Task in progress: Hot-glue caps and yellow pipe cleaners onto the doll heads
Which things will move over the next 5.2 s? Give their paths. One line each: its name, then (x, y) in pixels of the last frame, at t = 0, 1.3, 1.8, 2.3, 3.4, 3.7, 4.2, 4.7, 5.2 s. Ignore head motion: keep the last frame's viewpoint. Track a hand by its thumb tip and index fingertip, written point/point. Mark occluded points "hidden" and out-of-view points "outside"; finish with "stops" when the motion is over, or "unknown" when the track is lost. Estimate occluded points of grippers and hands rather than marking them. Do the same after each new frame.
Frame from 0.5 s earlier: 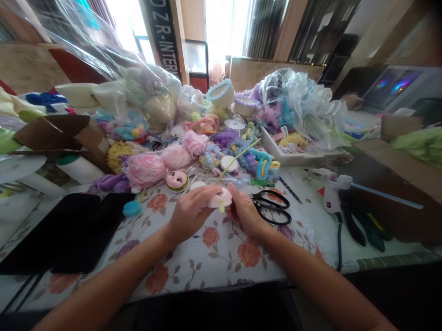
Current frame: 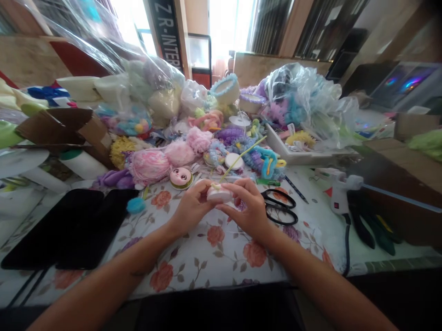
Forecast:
pink doll head with white cap and yellow pipe cleaner: (220, 194) (211, 190) (207, 185) (200, 186) stops
white hot glue gun: (340, 187) (340, 187) (346, 186) hidden (228, 211) (231, 211) (233, 212) (234, 211) (236, 210)
left hand: (223, 199)/(219, 191) (215, 196)/(213, 184) (213, 193)/(206, 183) (206, 192)/(198, 182) (203, 191)/(198, 179) (204, 192)/(200, 180) (205, 195)/(201, 182) (205, 193)/(200, 182) (204, 192)/(198, 180)
right hand: (219, 204)/(221, 188) (249, 200)/(243, 197) (346, 196)/(356, 190) unknown

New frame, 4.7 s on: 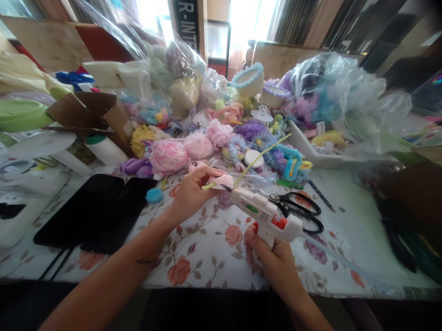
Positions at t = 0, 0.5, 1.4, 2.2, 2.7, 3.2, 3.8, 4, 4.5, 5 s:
pink doll head with white cap and yellow pipe cleaner: (222, 183) (221, 181) (219, 178) (218, 177) (212, 170) (210, 170) (213, 173) (214, 174) (223, 182) (227, 186)
white hot glue gun: (267, 215) (271, 214) (276, 212) (278, 211) (391, 203) (383, 198) (385, 201) stops
left hand: (228, 191)/(223, 177) (228, 189)/(222, 175) (224, 190)/(217, 179) (223, 188)/(214, 178) (217, 174)/(215, 166) (212, 169)/(211, 163) (220, 179)/(216, 169) (220, 180)/(215, 168) (227, 189)/(226, 177) (232, 194)/(230, 178)
right hand: (246, 229)/(249, 258) (249, 227)/(253, 259) (252, 227)/(254, 255) (251, 225)/(247, 233) (356, 209)/(351, 218) (363, 210)/(371, 214) (247, 182)/(239, 183) (241, 182)/(239, 188) (253, 186)/(249, 191) (243, 194)/(247, 203)

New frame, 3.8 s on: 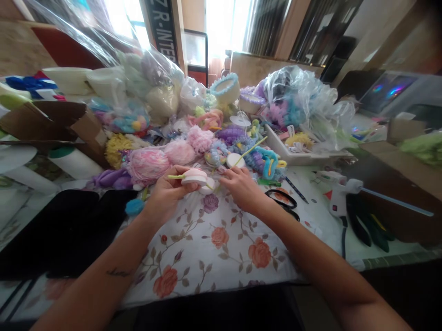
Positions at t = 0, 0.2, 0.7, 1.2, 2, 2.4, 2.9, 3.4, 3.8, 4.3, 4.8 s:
pink doll head with white cap and yellow pipe cleaner: (195, 178) (195, 180) (205, 186) (209, 189) (213, 193) (213, 193) (212, 192) stops
left hand: (201, 184)/(197, 175) (201, 185)/(196, 173) (210, 192)/(209, 181) (214, 197)/(212, 182) (211, 199)/(215, 185) (211, 199)/(216, 187) (209, 198)/(216, 190) (200, 193)/(210, 183) (202, 194)/(211, 185) (197, 191)/(209, 184) (197, 191)/(209, 184)
right hand: (230, 184)/(222, 186) (224, 185)/(223, 190) (233, 188)/(230, 192) (225, 195)/(229, 204) (221, 199)/(229, 211) (220, 200)/(230, 213) (219, 201)/(228, 214) (225, 197)/(227, 204) (224, 195)/(230, 205) (225, 194)/(229, 199) (221, 195)/(226, 203)

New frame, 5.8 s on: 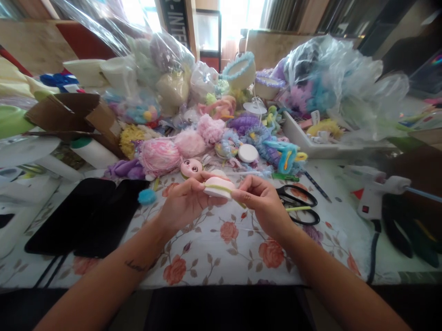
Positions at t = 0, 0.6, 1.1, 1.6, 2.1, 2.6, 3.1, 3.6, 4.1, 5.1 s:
pink doll head with white cap and yellow pipe cleaner: (219, 188) (221, 190) (220, 192) (227, 180) (227, 179) (228, 179) (225, 180) (226, 181) (227, 177) (219, 180)
left hand: (206, 185)/(220, 179) (208, 189)/(221, 181) (206, 188)/(222, 181) (212, 176)/(204, 168) (212, 178)/(218, 173) (216, 181)/(218, 175) (213, 179)/(214, 175) (214, 183)/(214, 176) (209, 173)/(204, 166) (220, 185)/(216, 174)
right hand: (232, 191)/(244, 198) (234, 196)/(239, 195) (231, 200)/(220, 173) (234, 189)/(229, 168) (232, 187)/(230, 166) (232, 190)/(231, 167) (228, 191)/(228, 168) (229, 194)/(230, 171) (232, 186)/(232, 167) (226, 189)/(227, 173)

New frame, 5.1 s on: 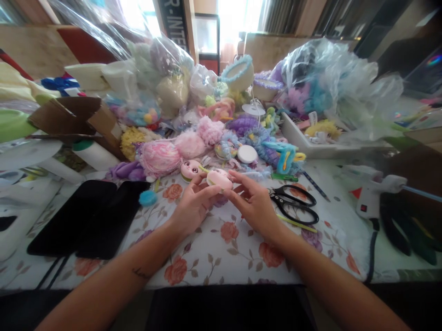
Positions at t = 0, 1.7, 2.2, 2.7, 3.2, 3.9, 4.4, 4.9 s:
pink doll head with white cap and yellow pipe cleaner: (219, 180) (210, 170) (204, 167) (210, 171) (212, 172) (209, 169) (207, 169) (195, 163)
white hot glue gun: (373, 187) (389, 186) (265, 200) (258, 210) (256, 210) (261, 209) (261, 207) (324, 190)
left hand: (220, 185)/(216, 175) (205, 171)/(211, 160) (201, 167)/(206, 162) (207, 173)/(214, 162) (207, 174)/(217, 168) (205, 171)/(212, 159) (205, 171)/(212, 160) (197, 165)/(203, 154)
right hand: (226, 190)/(227, 173) (353, 187)/(356, 201) (246, 215)/(238, 208) (237, 223)/(235, 230) (236, 221)/(234, 237) (241, 219)/(243, 238) (241, 217)/(241, 233) unknown

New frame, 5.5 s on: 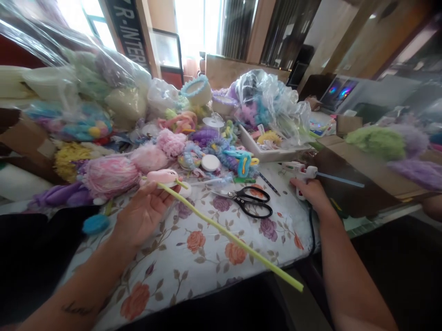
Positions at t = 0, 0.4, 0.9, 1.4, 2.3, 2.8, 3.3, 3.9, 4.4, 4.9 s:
pink doll head with white cap and yellow pipe cleaner: (163, 178) (166, 182) (166, 183) (169, 187) stops
white hot glue gun: (301, 174) (295, 181) stops
left hand: (159, 180)/(165, 174) (164, 184)/(166, 181) (165, 186)/(167, 178) (166, 188)/(173, 184) (165, 188)/(173, 184) (164, 187)/(175, 186) (164, 187)/(174, 187) stops
right hand: (293, 180)/(295, 187) (272, 199)/(270, 201) (185, 210)/(192, 225) (189, 198)/(193, 204) (186, 198)/(187, 200) (185, 201)/(182, 203) (187, 203)/(187, 200) (181, 198)/(185, 202) (177, 201)/(185, 207) (185, 191)/(191, 199)

